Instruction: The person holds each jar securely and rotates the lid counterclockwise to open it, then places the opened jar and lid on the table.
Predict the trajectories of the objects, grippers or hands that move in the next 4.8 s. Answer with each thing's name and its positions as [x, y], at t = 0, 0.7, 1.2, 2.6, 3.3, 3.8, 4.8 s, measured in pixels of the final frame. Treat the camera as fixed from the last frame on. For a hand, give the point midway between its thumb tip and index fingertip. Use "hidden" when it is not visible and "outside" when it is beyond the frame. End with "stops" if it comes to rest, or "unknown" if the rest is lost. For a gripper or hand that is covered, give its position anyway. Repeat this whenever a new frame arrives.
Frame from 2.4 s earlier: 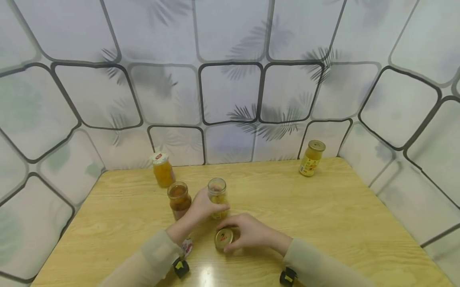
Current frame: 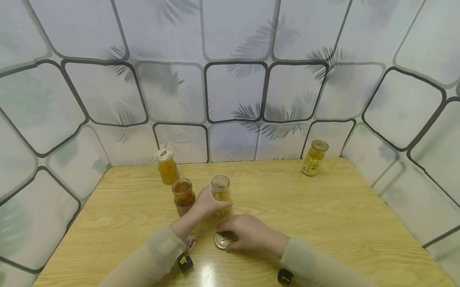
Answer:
right hand: [222, 239] [222, 238] [231, 221] [271, 151] [305, 131] [318, 134] [317, 151]

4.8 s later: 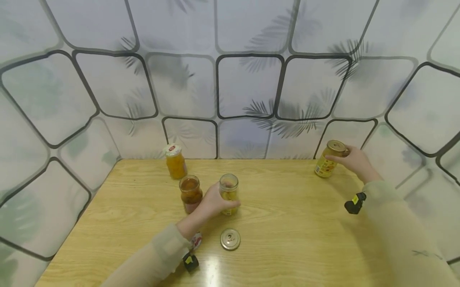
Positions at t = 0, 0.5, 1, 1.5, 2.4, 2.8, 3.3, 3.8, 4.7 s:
glass jar of yellow fruit: [328, 160] [328, 160] [331, 160] [332, 159] [331, 160] [334, 158] [333, 148] [335, 146] [325, 165]
gold metal jar lid: [336, 146] [336, 146] [337, 146] [337, 146] [337, 146] [337, 142] [332, 128] [327, 120] [307, 136]
right hand: [333, 152] [326, 158] [322, 159] [323, 159] [323, 160] [322, 155] [316, 145] [306, 142] [284, 158]

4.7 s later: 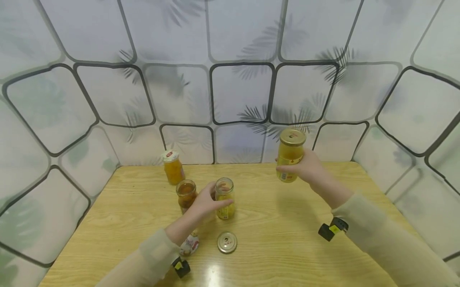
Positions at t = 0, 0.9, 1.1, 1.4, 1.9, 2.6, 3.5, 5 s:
glass jar of yellow fruit: [290, 158] [281, 170] [279, 171] [274, 174] [270, 178] [269, 180] [270, 180] [281, 173]
gold metal jar lid: [293, 137] [284, 150] [282, 151] [278, 154] [274, 157] [273, 160] [272, 158] [263, 189]
left hand: [229, 190] [227, 176] [236, 160] [260, 145] [277, 154] [278, 160] [279, 159] [268, 189]
right hand: [277, 160] [268, 173] [266, 175] [262, 177] [258, 181] [256, 183] [259, 182] [270, 180]

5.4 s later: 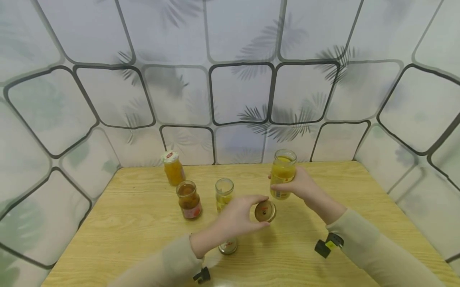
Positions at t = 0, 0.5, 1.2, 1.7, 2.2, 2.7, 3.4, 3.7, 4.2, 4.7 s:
glass jar of yellow fruit: [282, 174] [283, 174] [281, 176] [280, 180] [275, 185] [270, 192] [268, 198] stops
gold metal jar lid: [265, 211] [272, 234] [275, 242] stops
left hand: [268, 211] [274, 236] [273, 247] stops
right hand: [270, 179] [271, 179] [270, 182] [269, 186] [264, 191] [261, 197] [257, 202] stops

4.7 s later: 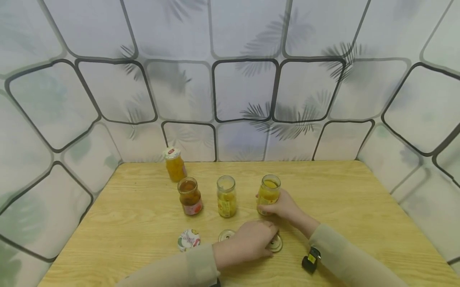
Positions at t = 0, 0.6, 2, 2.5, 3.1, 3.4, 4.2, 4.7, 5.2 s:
left hand: [274, 245] [274, 229] [184, 141] [171, 148] [176, 158] [177, 158] [181, 161] stops

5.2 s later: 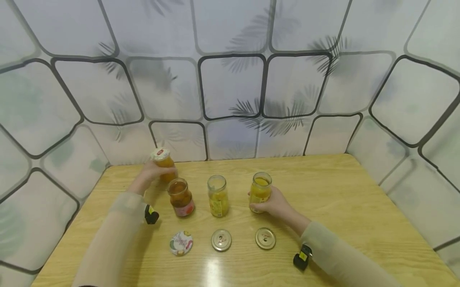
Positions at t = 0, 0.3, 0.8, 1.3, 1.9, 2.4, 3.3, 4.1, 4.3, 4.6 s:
orange jar with white floral lid: [165, 166] [165, 166] [159, 163] [153, 145] [165, 138] [190, 143] [230, 173] [240, 186] stops
left hand: [171, 164] [171, 163] [165, 162] [160, 145] [175, 134] [203, 143] [241, 178] [250, 189] [251, 190] [252, 193]
right hand: [250, 198] [250, 198] [250, 199] [250, 198] [250, 198] [250, 199] [249, 198] [262, 175] [268, 162] [268, 147]

